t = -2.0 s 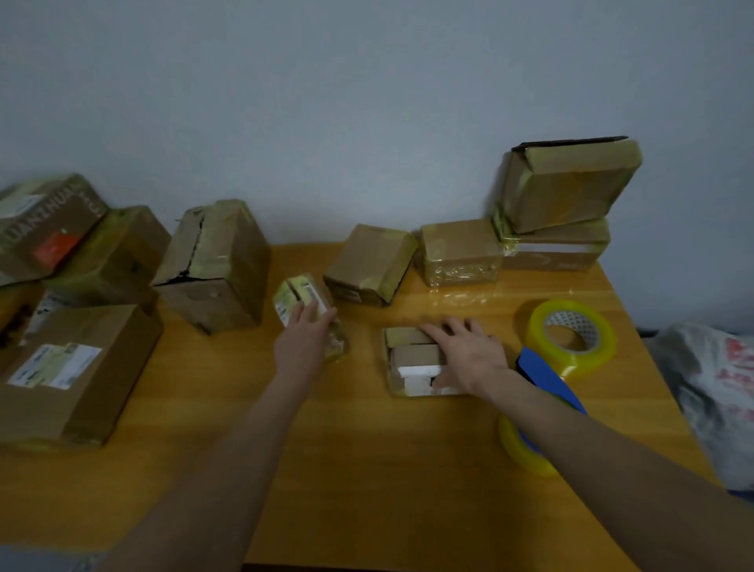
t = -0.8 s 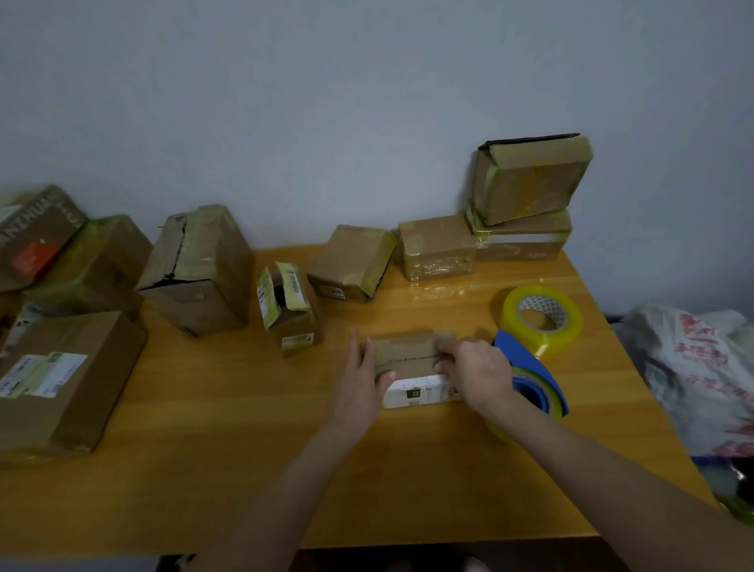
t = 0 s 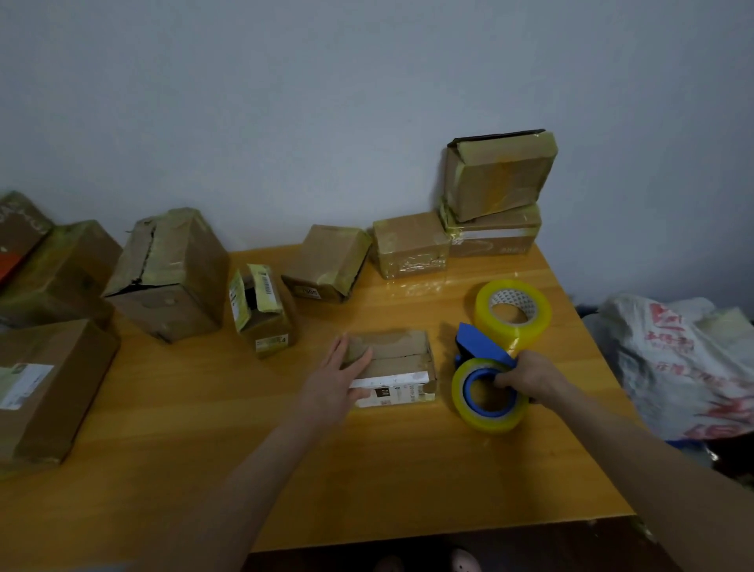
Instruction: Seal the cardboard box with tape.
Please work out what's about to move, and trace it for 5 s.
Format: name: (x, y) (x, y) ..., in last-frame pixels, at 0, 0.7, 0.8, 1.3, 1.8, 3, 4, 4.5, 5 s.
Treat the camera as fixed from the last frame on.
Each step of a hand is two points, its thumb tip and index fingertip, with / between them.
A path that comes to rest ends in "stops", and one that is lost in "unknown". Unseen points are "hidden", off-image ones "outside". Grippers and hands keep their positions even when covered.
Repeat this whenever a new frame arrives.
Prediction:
small flat cardboard box with white label: (391, 368) (387, 378) (379, 378) (379, 378) (379, 378) (379, 378) (388, 378) (386, 371) (391, 368)
blue tape dispenser with tape roll: (488, 379) (405, 329) (404, 330) (403, 333) (397, 320) (424, 337) (421, 337) (459, 333) (485, 353)
left hand: (368, 384)/(369, 341) (362, 384)/(363, 345) (336, 351)/(338, 326) (339, 321)/(347, 333) (338, 325)/(341, 326) (313, 357)/(321, 365) (385, 381)/(366, 334) (377, 383)/(362, 337) (375, 385)/(365, 339)
right hand: (496, 382)/(515, 379) (416, 341)/(402, 312) (418, 341)/(401, 312) (417, 349)/(399, 316) (405, 339)/(386, 296) (437, 350)/(416, 312) (413, 355)/(409, 312) (467, 349)/(450, 311) (504, 377)/(480, 340)

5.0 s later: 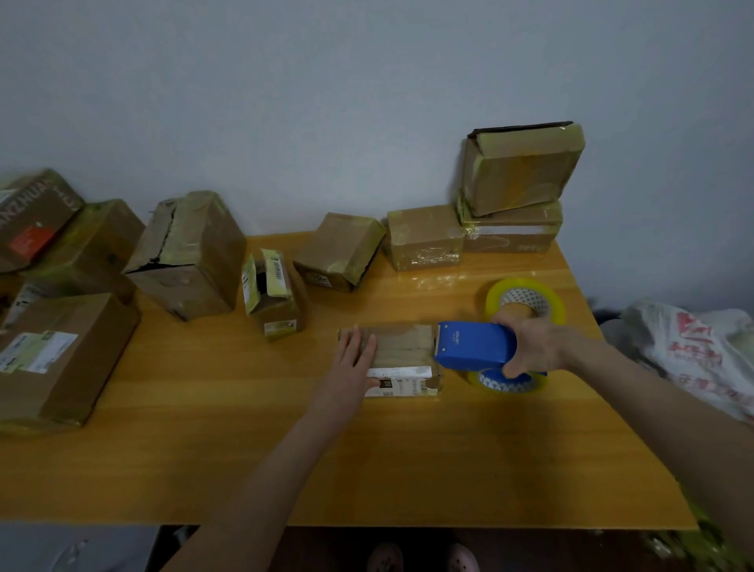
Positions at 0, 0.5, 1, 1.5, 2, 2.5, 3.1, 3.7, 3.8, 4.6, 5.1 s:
small flat cardboard box with white label: (392, 361) (376, 357) (375, 356) (374, 358) (370, 355) (371, 353) (388, 335) stops
blue tape dispenser with tape roll: (489, 353) (472, 361) (506, 365) (478, 367) (491, 335) (469, 341) (477, 320) (448, 329) (443, 331) (448, 336) (440, 338)
left hand: (376, 376)/(370, 330) (408, 379)/(405, 329) (403, 376)/(403, 332) (406, 379)/(412, 337) (427, 356)/(402, 325) (379, 405)/(401, 340) (398, 332)/(382, 295) (391, 324)/(397, 322) (395, 338)/(399, 313) (386, 329)/(389, 325) (398, 336)/(405, 334)
right hand: (507, 378)/(486, 338) (471, 381)/(453, 322) (510, 382)/(479, 327) (469, 378)/(444, 343) (473, 329)/(481, 297) (453, 334)/(464, 302) (480, 345)/(474, 307) (456, 357)/(434, 312) (453, 357)/(431, 314) (456, 363)/(436, 320) (446, 363)/(427, 319)

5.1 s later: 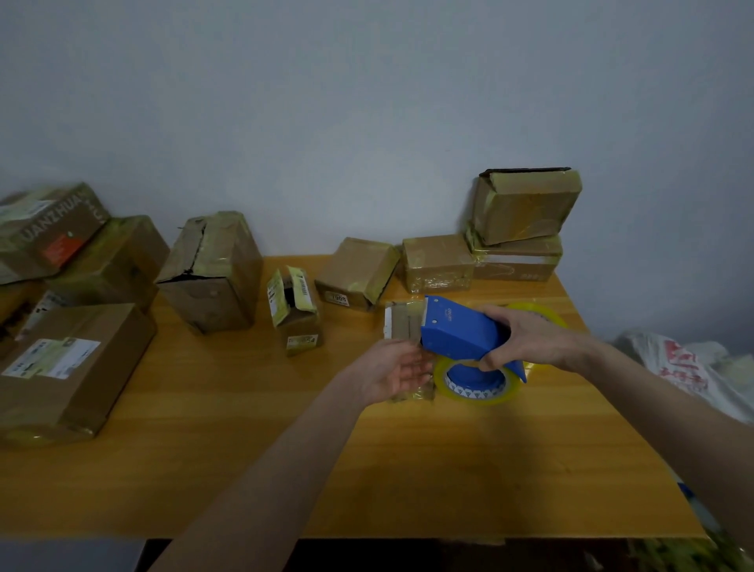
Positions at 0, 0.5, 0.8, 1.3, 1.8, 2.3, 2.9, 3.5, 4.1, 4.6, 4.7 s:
blue tape dispenser with tape roll: (471, 347) (474, 344) (472, 348) (466, 348) (462, 349) (504, 366) (495, 373) (485, 380) (513, 380) (485, 385) (482, 381)
left hand: (431, 346)/(435, 345) (423, 341)/(430, 341) (413, 335)/(416, 337) (403, 340)/(405, 338) (391, 338)/(394, 339) (360, 355)/(361, 358) (367, 366)/(369, 370) (365, 367)/(349, 352) (410, 390)/(424, 349) (414, 392)/(431, 352) (413, 394)/(434, 353)
right hand: (478, 370)/(458, 330) (481, 368)/(460, 326) (477, 370)/(457, 331) (467, 368)/(456, 330) (465, 370)/(447, 326) (510, 383)/(482, 335) (499, 388)/(473, 348) (487, 398)/(468, 355) (517, 401)/(492, 358) (479, 398)/(469, 370) (475, 392)/(462, 368)

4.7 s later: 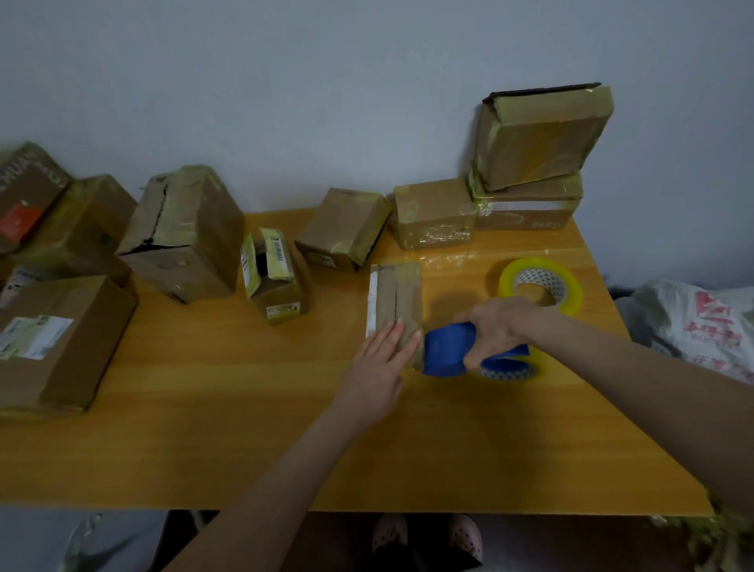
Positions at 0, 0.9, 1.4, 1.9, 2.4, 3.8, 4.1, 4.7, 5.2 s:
small flat cardboard box with white label: (394, 313) (395, 313) (394, 316) (394, 314) (391, 310) (383, 317) (383, 319) stops
blue tape dispenser with tape roll: (475, 353) (487, 358) (499, 352) (499, 352) (499, 352) (489, 359) (488, 356) (462, 315) (466, 338)
left hand: (398, 368)/(420, 326) (409, 368)/(415, 322) (367, 338)/(370, 337) (384, 356)/(370, 343) (386, 343)/(367, 320) (389, 354)/(399, 313) (384, 356)/(400, 312) (390, 287)/(394, 308) (322, 330)/(325, 338)
right hand: (465, 368)/(454, 338) (487, 336)/(490, 359) (416, 335)/(428, 323) (409, 350)/(419, 335) (393, 342)/(409, 300) (477, 344)/(508, 321) (493, 359)/(515, 354) (470, 338)/(459, 287) (474, 362)/(445, 309)

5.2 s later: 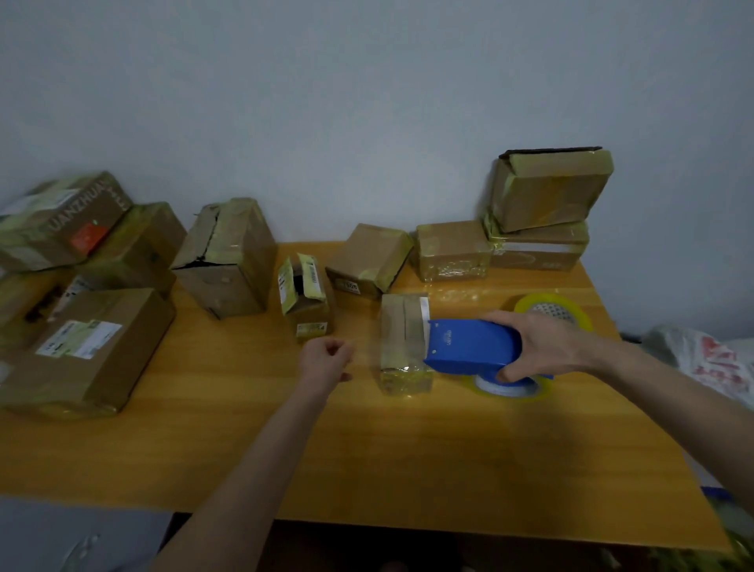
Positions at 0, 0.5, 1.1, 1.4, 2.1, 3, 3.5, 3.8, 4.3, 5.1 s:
blue tape dispenser with tape roll: (487, 355) (504, 362) (487, 373) (487, 373) (510, 377) (496, 381) (504, 371) stops
left hand: (352, 344)/(355, 351) (352, 359)/(353, 370) (375, 368)/(372, 376) (397, 367)/(403, 333) (407, 391)/(422, 343) (410, 393)/(426, 347) (380, 349)/(379, 344) (386, 365)/(382, 351) (394, 375)/(382, 359) (400, 367)/(389, 351)
right hand: (494, 378)/(468, 329) (519, 382)/(490, 332) (498, 394)/(476, 355) (487, 397)/(478, 354) (515, 400)/(495, 357) (486, 365)/(491, 368) (427, 353)/(432, 347) (426, 361)/(424, 361) (417, 374)/(427, 341) (412, 372)/(427, 342)

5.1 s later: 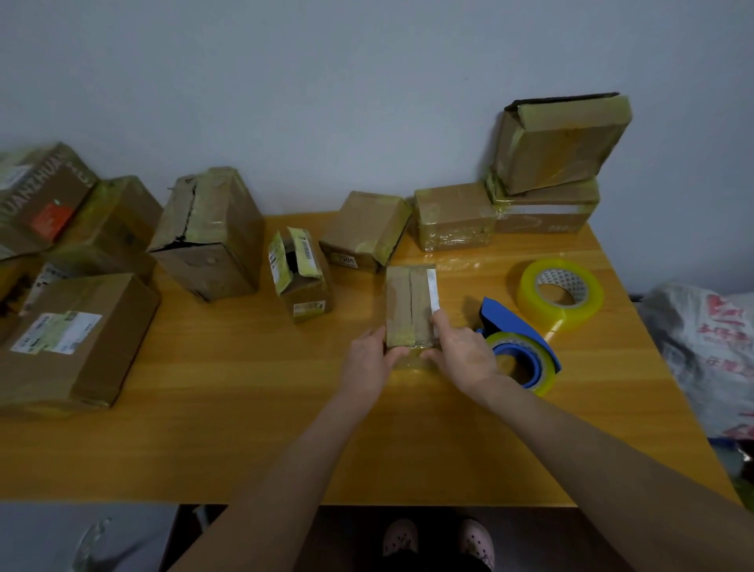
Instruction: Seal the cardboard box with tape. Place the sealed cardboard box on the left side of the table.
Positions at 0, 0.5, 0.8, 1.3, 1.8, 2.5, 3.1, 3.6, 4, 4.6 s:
small flat cardboard box with white label: (412, 315) (412, 315) (414, 313) (412, 314) (414, 317) (271, 206) (56, 284) (19, 305) stops
small open cardboard box with yellow-taped flaps: (299, 272) (299, 272) (299, 272) (299, 272) (299, 272) (299, 272) (299, 272) (299, 272) (297, 274) (338, 293)
left hand: (406, 345)/(393, 329) (405, 344)/(393, 329) (410, 332)/(398, 330) (392, 327)/(391, 317) (399, 356)/(397, 325) (242, 219)/(223, 203) outside (53, 250)/(50, 226) (254, 264)/(240, 235) (303, 252)/(279, 242)
right hand: (419, 349)/(433, 317) (432, 353)/(432, 323) (421, 343)/(433, 322) (432, 341)/(432, 319) (430, 341)/(439, 333) (264, 223)/(292, 202) (8, 299)/(48, 278) (82, 269)/(105, 253) (287, 265)/(332, 246) (376, 267)/(360, 270)

